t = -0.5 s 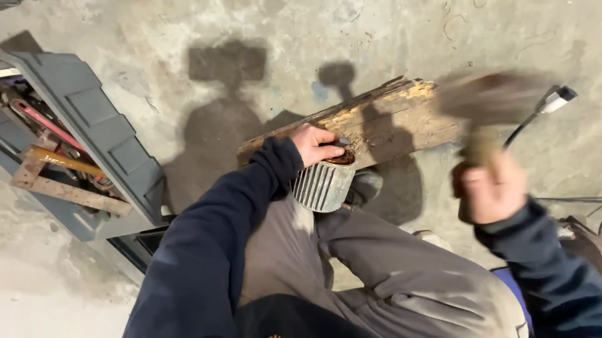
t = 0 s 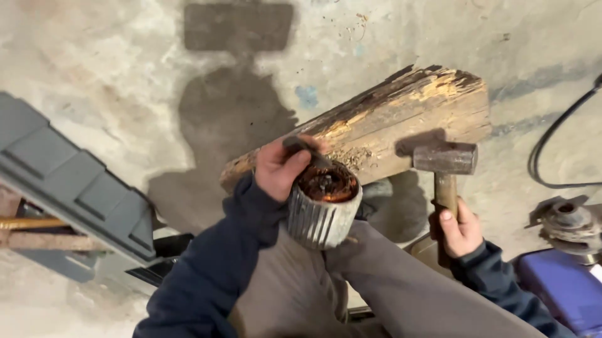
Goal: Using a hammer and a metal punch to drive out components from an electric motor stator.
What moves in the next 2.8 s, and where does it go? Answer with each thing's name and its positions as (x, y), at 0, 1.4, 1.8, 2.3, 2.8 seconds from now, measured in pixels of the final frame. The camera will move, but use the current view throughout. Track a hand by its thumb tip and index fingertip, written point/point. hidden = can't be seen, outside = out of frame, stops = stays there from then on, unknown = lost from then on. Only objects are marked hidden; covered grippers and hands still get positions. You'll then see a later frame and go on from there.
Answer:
small sledgehammer with wooden handle: (445, 171) (405, 190) (559, 235) (431, 206) (380, 201)
metal punch: (306, 153) (329, 184) (335, 190) (337, 195) (329, 192)
left hand: (307, 155)/(316, 146) (323, 192)/(333, 178) (330, 200)/(334, 186) (330, 206)/(334, 192) (324, 202)/(331, 189)
right hand: (446, 213)/(436, 202) (416, 223)/(424, 205) (456, 245)/(458, 230) (445, 242)/(444, 229) (398, 239)/(405, 214)

